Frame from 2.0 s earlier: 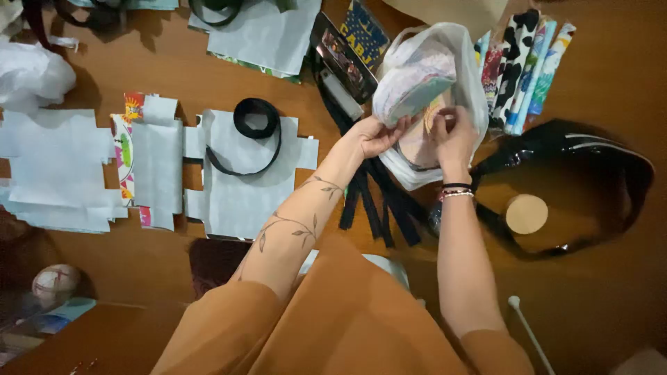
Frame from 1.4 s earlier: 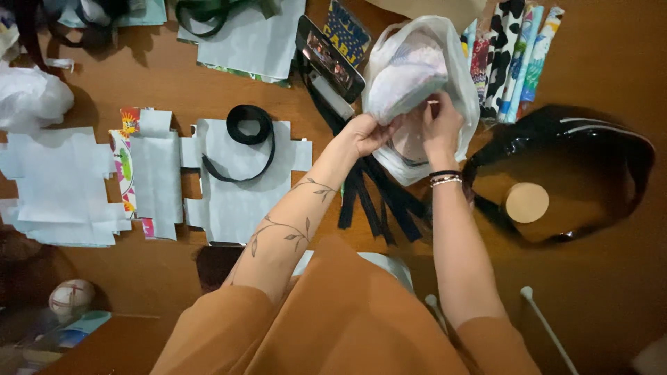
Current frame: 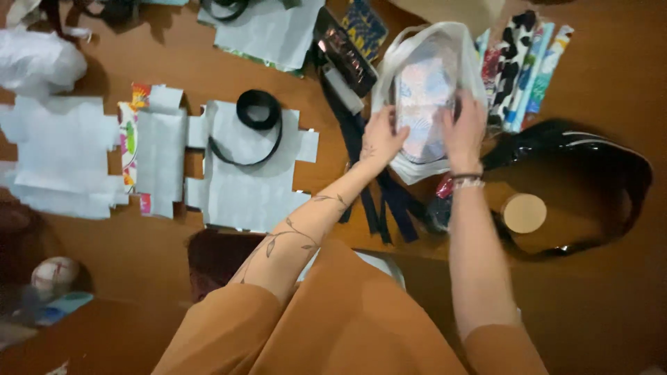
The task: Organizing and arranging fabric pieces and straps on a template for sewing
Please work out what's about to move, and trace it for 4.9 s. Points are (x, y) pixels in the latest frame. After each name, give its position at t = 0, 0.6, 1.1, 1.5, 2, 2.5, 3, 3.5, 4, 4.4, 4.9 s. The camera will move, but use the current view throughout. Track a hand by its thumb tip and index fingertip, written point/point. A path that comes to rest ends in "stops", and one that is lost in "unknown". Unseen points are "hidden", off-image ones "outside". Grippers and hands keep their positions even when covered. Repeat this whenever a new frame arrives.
stack of pastel leaf-print oval fabric pieces: (425, 102) (424, 119) (424, 119) (424, 119) (424, 119) (424, 119) (424, 119) (424, 119) (424, 119) (424, 119) hidden
left hand: (407, 128)/(397, 110) (382, 196)/(379, 172) (266, 222)/(266, 214) (221, 201)/(224, 192) (138, 162)/(144, 155) (115, 193)/(123, 189) (77, 189)/(78, 183) (119, 207)/(127, 200) (121, 199)/(130, 194) (110, 191)/(116, 183) (81, 187)/(83, 178)
right hand: (444, 110)/(455, 95) (418, 65)/(418, 45) (362, 140)/(361, 137) (315, 149)/(314, 145) (150, 137)/(147, 133) (129, 160)/(129, 158) (122, 180)/(124, 177) (151, 178)/(155, 175) (221, 208)/(223, 204) (189, 183)/(188, 180) (168, 180)/(169, 179)

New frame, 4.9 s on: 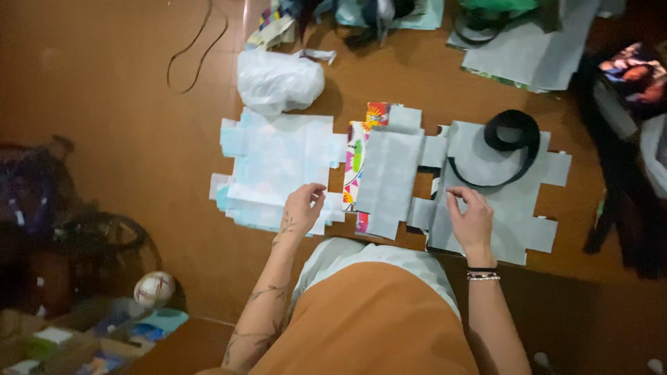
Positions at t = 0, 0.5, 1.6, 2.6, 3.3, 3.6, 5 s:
folded stack of grey and colorful fabric pieces: (385, 172) (385, 172) (387, 163) (382, 156) stops
left hand: (323, 198)/(325, 190) (336, 199)/(339, 190) (358, 176)/(352, 164) (348, 161)/(351, 160) (359, 157)/(361, 158) (363, 160)/(367, 161) (365, 169)/(330, 137)
right hand: (449, 194)/(448, 193) (442, 195)/(441, 193) (396, 191)/(403, 174) (390, 157)/(385, 152) (395, 153)/(392, 152) (398, 161)/(394, 159) (396, 167)/(428, 128)

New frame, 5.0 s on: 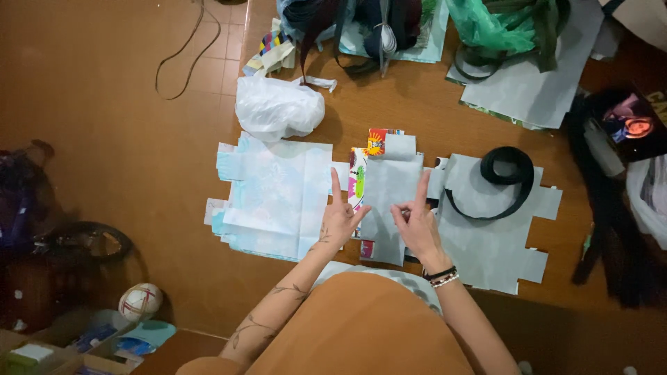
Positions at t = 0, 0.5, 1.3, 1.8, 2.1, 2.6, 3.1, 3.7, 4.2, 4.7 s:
left hand: (365, 206)/(330, 173) (332, 209)/(305, 182) (247, 197)/(222, 185) (240, 191)/(229, 187) (244, 188)/(236, 189) (247, 192)/(237, 187) (244, 190)/(242, 192) (247, 190)/(244, 192) (236, 184)/(227, 186) (307, 182)/(287, 161)
right hand: (396, 208)/(428, 172) (374, 219)/(375, 185) (319, 216)/(332, 202) (314, 216)/(324, 205) (304, 214)/(316, 201) (312, 210)/(319, 199) (316, 211)/(319, 205) (300, 204)/(317, 202) (322, 214)/(323, 204) (377, 222)/(375, 212)

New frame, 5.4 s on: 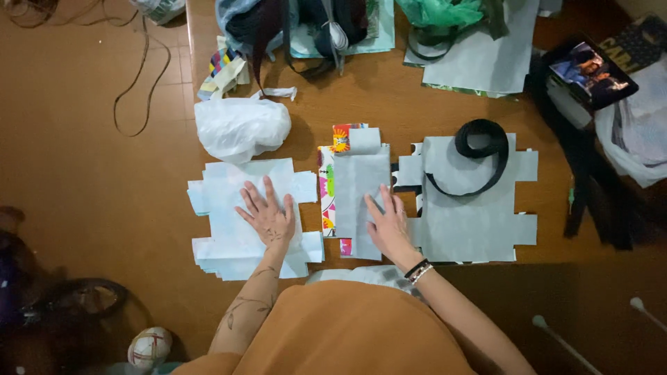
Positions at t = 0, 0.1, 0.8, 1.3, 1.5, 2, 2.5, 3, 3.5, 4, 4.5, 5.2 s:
roll of black webbing: (480, 140) (480, 140) (480, 140) (480, 140) (480, 140) (480, 140) (480, 141) (479, 144) (470, 148) (461, 150) (458, 152) (444, 152)
left hand: (289, 196)/(265, 178) (289, 196)/(266, 179) (289, 196)/(266, 179) (289, 196)/(266, 179) (290, 197)/(266, 180) (290, 197)/(267, 180) (298, 201)/(283, 180) (353, 202)/(335, 188) (377, 201)/(373, 193) (378, 216)/(372, 186) (377, 219)/(372, 188) (377, 217)/(375, 195)
right hand: (371, 224)/(367, 198) (372, 224)/(367, 197) (375, 223)/(368, 196) (389, 213)/(385, 198) (413, 207)/(415, 191) (438, 209)/(440, 205) (434, 197)/(439, 187) (423, 181)/(419, 179) (391, 182)/(390, 179) (376, 176)/(377, 171) (369, 176)/(370, 170) (340, 174)/(343, 169)

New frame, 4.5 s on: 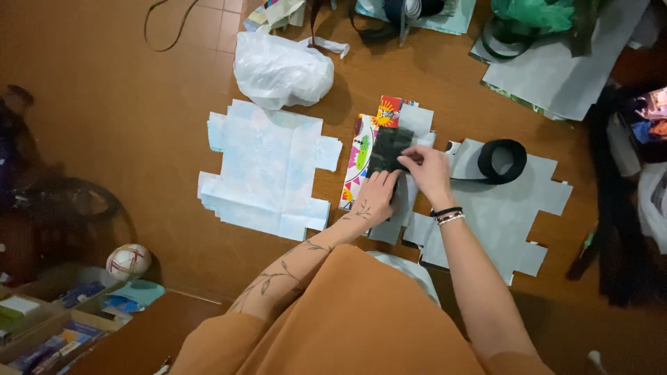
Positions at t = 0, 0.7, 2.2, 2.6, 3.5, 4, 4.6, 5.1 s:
folded stack of grey and colorful fabric pieces: (388, 169) (388, 168) (391, 171) (494, 204) (486, 225) (490, 221) stops
left hand: (393, 204)/(398, 172) (393, 203)/(398, 180) (364, 183)/(356, 164) (375, 184)/(376, 175) (393, 212)/(395, 204) (388, 209)/(390, 200) (372, 181)/(386, 156) (375, 179)/(388, 156)
right hand: (400, 158)/(403, 153) (371, 148)/(375, 144) (395, 182)/(408, 174) (478, 214)/(477, 219) (471, 229)/(472, 237) (451, 243)/(432, 246) (392, 174)/(393, 150) (394, 169)/(396, 150)

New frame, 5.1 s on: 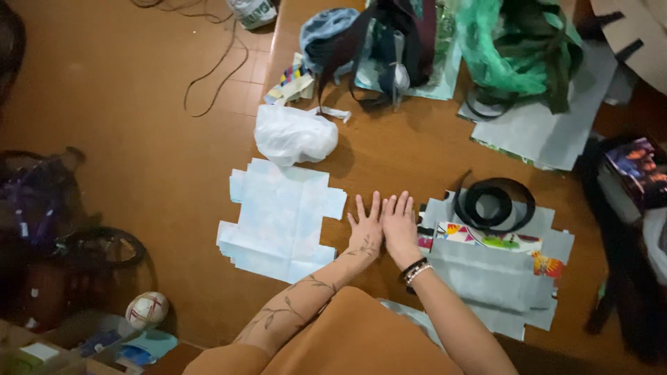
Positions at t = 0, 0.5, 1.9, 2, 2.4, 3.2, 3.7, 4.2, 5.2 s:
bundle of grey and navy straps: (396, 75) (396, 75) (396, 75) (396, 75) (396, 75) (401, 65) (357, 181) (358, 197) (398, 236)
left hand: (376, 223)/(387, 202) (375, 220)/(383, 196) (373, 233)/(381, 201) (372, 228)/(380, 201) (374, 234)/(380, 201) (375, 232)/(373, 214) (376, 185)/(370, 173) (379, 207)/(369, 207) (396, 267)/(391, 236)
right hand: (393, 214)/(394, 196) (397, 221)/(387, 189) (398, 223)/(390, 195) (398, 225)/(390, 196) (398, 228)/(390, 195) (403, 85)/(407, 83) (373, 223)/(370, 224) (375, 242)/(373, 243) (421, 207)/(414, 214)

